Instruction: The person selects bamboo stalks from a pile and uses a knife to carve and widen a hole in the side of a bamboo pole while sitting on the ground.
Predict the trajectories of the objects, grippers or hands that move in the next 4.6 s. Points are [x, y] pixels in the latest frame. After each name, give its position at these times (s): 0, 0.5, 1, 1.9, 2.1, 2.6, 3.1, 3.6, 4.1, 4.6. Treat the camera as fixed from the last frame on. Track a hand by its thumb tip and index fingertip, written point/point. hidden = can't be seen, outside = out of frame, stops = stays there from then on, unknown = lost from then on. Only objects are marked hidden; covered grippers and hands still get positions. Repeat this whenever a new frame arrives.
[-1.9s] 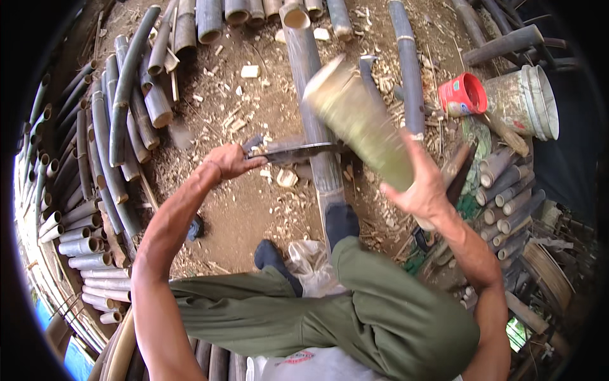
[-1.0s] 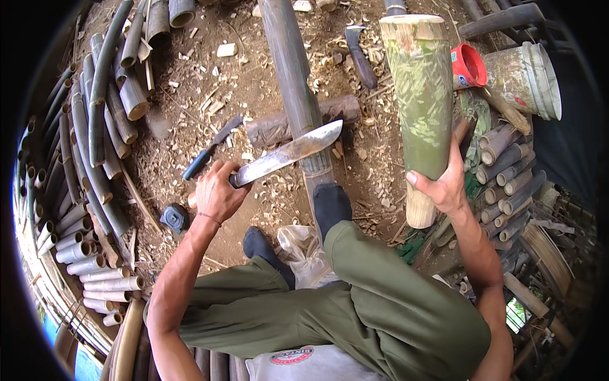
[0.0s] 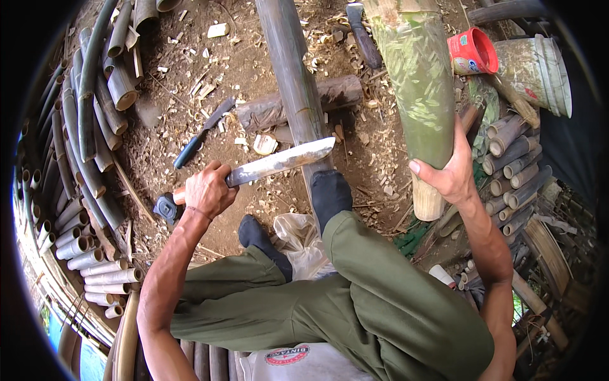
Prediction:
green bamboo mallet: [421, 97] [366, 147] [336, 251] [376, 137] [333, 271] [373, 139] [363, 167] [412, 161] [429, 122] [436, 107]
long machete with wooden handle: [257, 170] [252, 161] [254, 160] [252, 150] [255, 150] [251, 147] [248, 146] [236, 122] [234, 134] [240, 109]
dark bamboo chip: hidden hidden hidden hidden hidden [302, 115] [302, 115] [302, 103] [302, 144] [261, 170]
left hand: [233, 181]/[224, 180] [226, 176]/[223, 173] [229, 169]/[223, 167] [228, 166]/[223, 163] [227, 162]/[224, 158] [225, 160]/[223, 157] [230, 164]/[222, 157] [216, 141]/[211, 146] [218, 141]/[196, 143] [222, 122]/[198, 130]
right hand: [415, 164]/[432, 104] [399, 153]/[365, 118] [375, 229]/[340, 212] [388, 179]/[363, 155] [381, 211]/[352, 198] [400, 144]/[381, 111] [404, 186]/[389, 139] [425, 220]/[433, 167] [437, 199]/[431, 150] [440, 183]/[431, 135]

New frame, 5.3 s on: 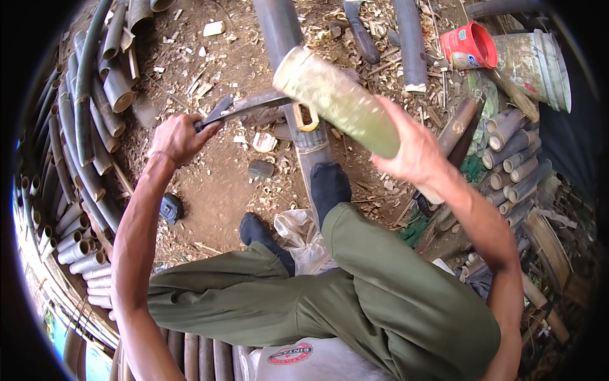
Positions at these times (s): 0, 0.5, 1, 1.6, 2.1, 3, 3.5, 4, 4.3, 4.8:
green bamboo mallet: [350, 112] [356, 66] [420, 40] [423, 54] [355, 130] [369, 187] stops
long machete with wooden handle: [236, 111] [236, 113] [239, 118] [252, 168] [242, 144] [170, 94] [182, 85] stops
curved carving knife with dark handle: [360, 31] [360, 31] [360, 31] [360, 31] [360, 31] [360, 31] [360, 31] [351, 8] [353, 12] [422, 24]
small grey whetstone: [283, 132] [283, 132] [283, 132] [283, 132] [283, 132] [283, 132] [283, 132] [274, 138] [272, 144] [257, 161]
left hand: [220, 125]/[198, 134] [221, 131]/[198, 138] [223, 130]/[198, 140] [227, 179]/[219, 163] [215, 158]/[211, 152] [181, 113]/[165, 115] [281, 152]/[257, 149] [284, 139]/[248, 144] [269, 152]/[259, 154] [253, 173]/[241, 175]
right hand: [379, 157]/[382, 95] [380, 120]/[395, 55] [386, 79]/[433, 14] [413, 104]/[434, 36] [386, 133]/[347, 107] [385, 142]/[399, 120] [349, 41]/[364, 34] [353, 48]/[363, 34] [355, 50]/[365, 35] [406, 77]/[400, 74]

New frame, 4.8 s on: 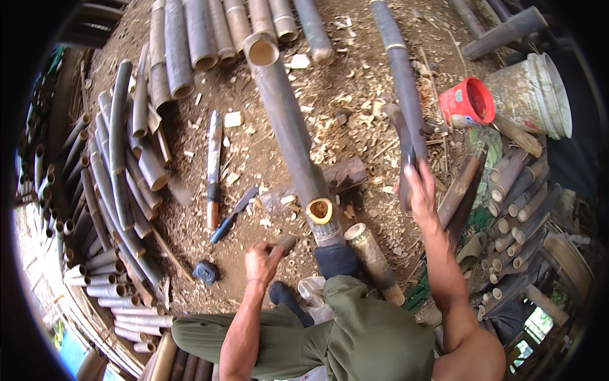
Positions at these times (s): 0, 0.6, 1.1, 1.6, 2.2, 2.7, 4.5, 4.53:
curved carving knife with dark handle: [407, 154] [404, 274] [423, 249] [375, 233] [329, 249] [359, 204] [308, 239] [302, 246]
right hand: [406, 168]/[403, 161] [401, 280]/[399, 277] [414, 258]/[415, 241] [378, 234]/[368, 218] [327, 261]/[327, 239] [343, 223]/[345, 218] [320, 227]/[302, 230] [319, 231]/[302, 235]

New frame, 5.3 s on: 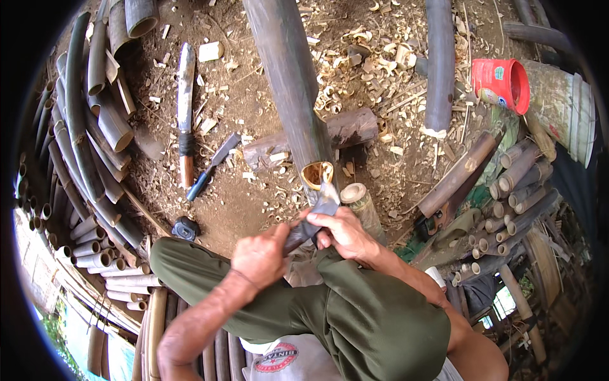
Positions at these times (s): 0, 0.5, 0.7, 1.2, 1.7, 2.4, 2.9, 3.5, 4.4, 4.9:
curved carving knife with dark handle: [310, 225] [294, 203] [294, 194] [308, 220] [364, 195] [361, 192] [365, 158] [321, 210] [370, 204] [321, 214]
left hand: [285, 254]/[283, 235] [289, 228]/[281, 219] [263, 204]/[260, 199] [300, 252]/[278, 241] [352, 178]/[353, 196] [350, 179]/[359, 190] [322, 170]/[344, 161] [319, 194]/[317, 208] [346, 188]/[367, 183] [321, 194]/[314, 214]
right hand: [314, 213]/[303, 217] [289, 205]/[288, 206] [306, 183]/[292, 181] [311, 220]/[300, 211] [361, 206]/[358, 187] [362, 203]/[359, 188] [353, 179]/[355, 174] [320, 225]/[322, 202] [375, 212]/[369, 196] [320, 228]/[324, 199]

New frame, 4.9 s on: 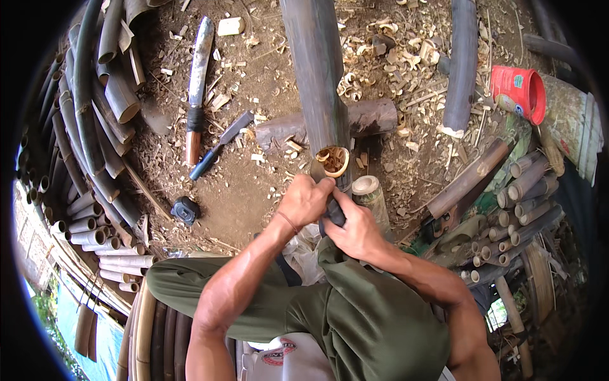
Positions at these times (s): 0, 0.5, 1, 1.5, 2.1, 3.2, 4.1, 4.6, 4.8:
curved carving knife with dark handle: [331, 206] [378, 151] [354, 209] [297, 183] [292, 201] [343, 224] [322, 207] [331, 221] [315, 211]
left hand: [333, 185]/[324, 205] [326, 155]/[348, 159] [346, 258]/[338, 220] [262, 204]/[256, 189] [258, 213]/[261, 199] [307, 237]/[308, 223] [295, 232]/[292, 219] [301, 243]/[301, 226] [279, 226]/[282, 215]
right hand: [329, 220]/[335, 190] [356, 176]/[361, 169] [345, 202]/[342, 205] [314, 163]/[291, 177] [314, 197]/[296, 193] [337, 216]/[329, 216] [323, 196]/[314, 196] [330, 210]/[323, 211] [326, 203]/[311, 202]

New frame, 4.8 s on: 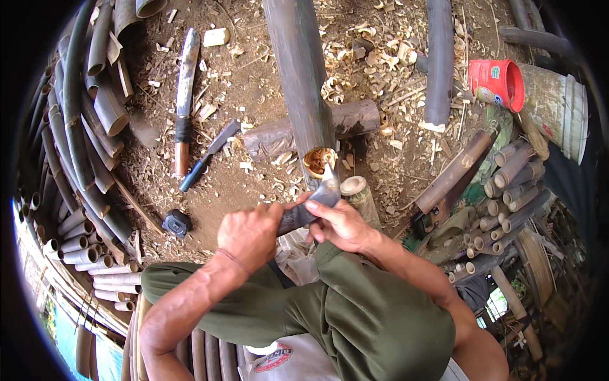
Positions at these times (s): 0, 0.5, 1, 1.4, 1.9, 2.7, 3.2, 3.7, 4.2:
curved carving knife with dark handle: [304, 211] [336, 200] [289, 181] [302, 174] [357, 192] [374, 163] [323, 208] [375, 194] [331, 206]
left hand: [270, 229]/[272, 219] [344, 234]/[334, 214] [263, 192]/[255, 185] [276, 190]/[262, 193] [358, 174]/[349, 202] [336, 163]/[358, 159] [317, 191]/[314, 205] [350, 176]/[370, 173] [326, 187]/[327, 211]
right hand: [314, 202]/[300, 203] [329, 186]/[328, 194] [300, 170]/[286, 169] [313, 176]/[296, 174] [356, 202]/[359, 185] [376, 177]/[372, 173] [316, 214]/[320, 200] [379, 201]/[374, 186] [337, 222]/[330, 199]

